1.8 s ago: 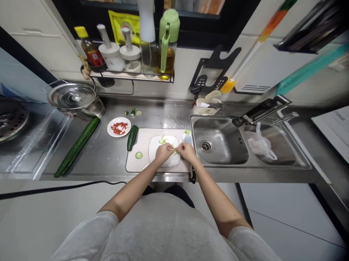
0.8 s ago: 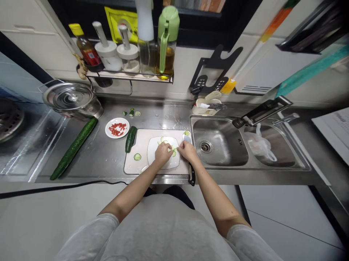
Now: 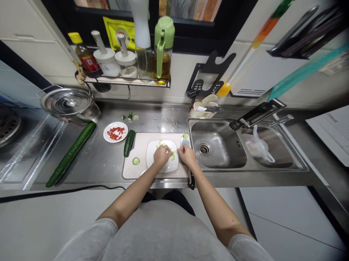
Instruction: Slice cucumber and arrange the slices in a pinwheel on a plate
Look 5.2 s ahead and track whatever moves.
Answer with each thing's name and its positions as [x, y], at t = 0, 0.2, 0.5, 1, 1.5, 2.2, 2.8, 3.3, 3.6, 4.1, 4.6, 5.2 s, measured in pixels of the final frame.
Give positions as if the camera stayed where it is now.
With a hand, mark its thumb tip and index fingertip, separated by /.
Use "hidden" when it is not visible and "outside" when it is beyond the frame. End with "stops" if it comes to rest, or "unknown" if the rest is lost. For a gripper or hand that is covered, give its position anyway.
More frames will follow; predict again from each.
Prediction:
thin cucumber slice: [136, 161] [136, 161] [136, 161] [135, 160] [135, 160] [135, 161] [143, 159] [155, 160] [157, 161] stops
left hand: [171, 152]/[169, 152] [161, 148]/[161, 148] [135, 154]/[134, 152] [134, 161]/[134, 160] [135, 161]/[134, 158] [135, 160]/[135, 159] [145, 158]/[143, 153] [155, 159]/[154, 153] [158, 160]/[156, 153] [158, 163]/[160, 156] [157, 161]/[159, 159] [158, 162]/[160, 160]
right hand: [179, 150]/[180, 151] [181, 149]/[181, 150] [180, 148]/[179, 149] [173, 153]/[172, 154] [166, 156]/[166, 157] [165, 159]/[164, 161] [147, 159]/[146, 160] [159, 161]/[158, 162] [162, 163]/[161, 166] [163, 165]/[163, 169] [163, 166]/[163, 165] [161, 169]/[162, 168]

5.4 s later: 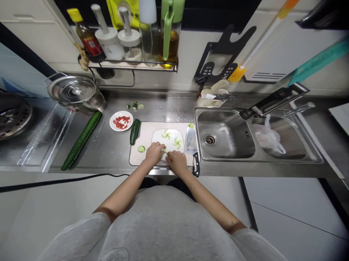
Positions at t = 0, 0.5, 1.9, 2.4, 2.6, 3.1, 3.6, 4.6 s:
thin cucumber slice: [142, 149] [142, 149] [148, 149] [157, 149] [160, 149] [162, 149] [165, 150] [165, 150]
left hand: [164, 151]/[165, 149] [144, 146]/[145, 144] [148, 150]/[146, 147] [155, 146]/[158, 147] [159, 149]/[158, 144] [162, 149]/[160, 142] [165, 150]/[163, 146] [164, 152]/[164, 149]
right hand: [167, 157]/[168, 156] [186, 150]/[185, 148] [160, 150]/[159, 148] [160, 148]/[159, 149] [162, 149]/[162, 149] [165, 149]/[166, 153] [167, 149]/[170, 150] [167, 150]/[169, 150]

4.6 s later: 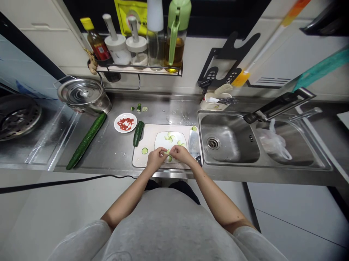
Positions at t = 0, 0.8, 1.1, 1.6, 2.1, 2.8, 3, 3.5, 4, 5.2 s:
thin cucumber slice: [145, 151] [145, 151] [145, 151] [145, 151] [145, 150] [145, 150] [146, 150] [154, 153] [158, 149] [160, 144]
left hand: [166, 154]/[166, 152] [166, 155]/[166, 155] [166, 154]/[166, 153] [165, 154]/[165, 153] [154, 153]/[154, 152] [144, 152]/[143, 150] [144, 152]/[143, 151] [154, 151]/[151, 147] [156, 147]/[157, 147] [160, 146]/[159, 139]
right hand: [170, 152]/[171, 153] [172, 153]/[172, 154] [173, 153]/[173, 153] [177, 155]/[178, 156] [187, 158]/[185, 158] [184, 158]/[183, 157] [181, 158]/[179, 156] [163, 150]/[162, 148] [163, 146]/[162, 149] [163, 146]/[163, 148]

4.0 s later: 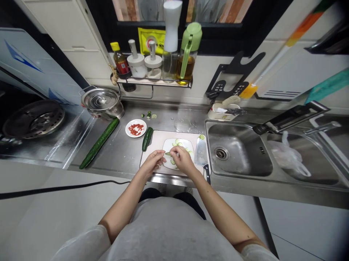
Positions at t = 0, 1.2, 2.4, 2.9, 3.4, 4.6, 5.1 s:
left hand: [165, 152]/[165, 153] [168, 152]/[167, 146] [166, 150]/[167, 147] [166, 151]/[167, 147] [161, 148]/[161, 145] [161, 155]/[160, 153] [164, 149]/[166, 151]
right hand: [172, 152]/[170, 154] [171, 152]/[170, 154] [169, 153]/[169, 153] [170, 154]/[171, 155] [179, 151]/[177, 151] [173, 155]/[172, 153] [169, 152]/[167, 153]

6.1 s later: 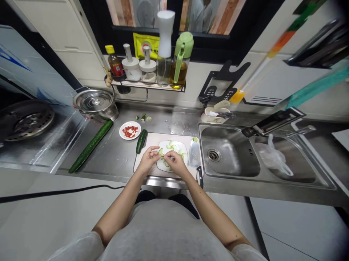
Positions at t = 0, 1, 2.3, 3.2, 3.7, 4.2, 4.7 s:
left hand: [162, 155]/[159, 148] [162, 156]/[159, 151] [161, 152]/[160, 151] [154, 149]/[153, 148] [127, 134]/[126, 133] stops
right hand: [165, 156]/[164, 158] [164, 154]/[166, 155] [166, 151]/[166, 151] [194, 157]/[193, 159] [189, 150]/[188, 153] stops

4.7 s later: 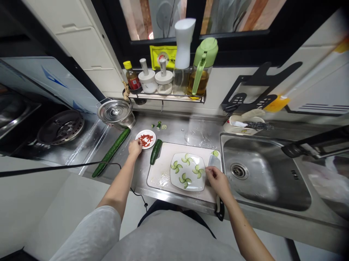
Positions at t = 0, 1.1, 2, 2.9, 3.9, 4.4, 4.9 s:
small red chili piece: [141, 144] [186, 159] stops
left hand: [142, 144]/[142, 144] [184, 160]/[186, 154] [184, 158]/[183, 154] [155, 148]/[154, 147] [144, 143]/[144, 144] [143, 143]/[142, 144] [145, 141]/[144, 140]
right hand: [206, 169]/[205, 171] [189, 161]/[187, 161] [189, 158]/[189, 160] [206, 161]/[205, 163] [205, 165]/[204, 167] [202, 165]/[202, 166] [201, 164]/[201, 166]

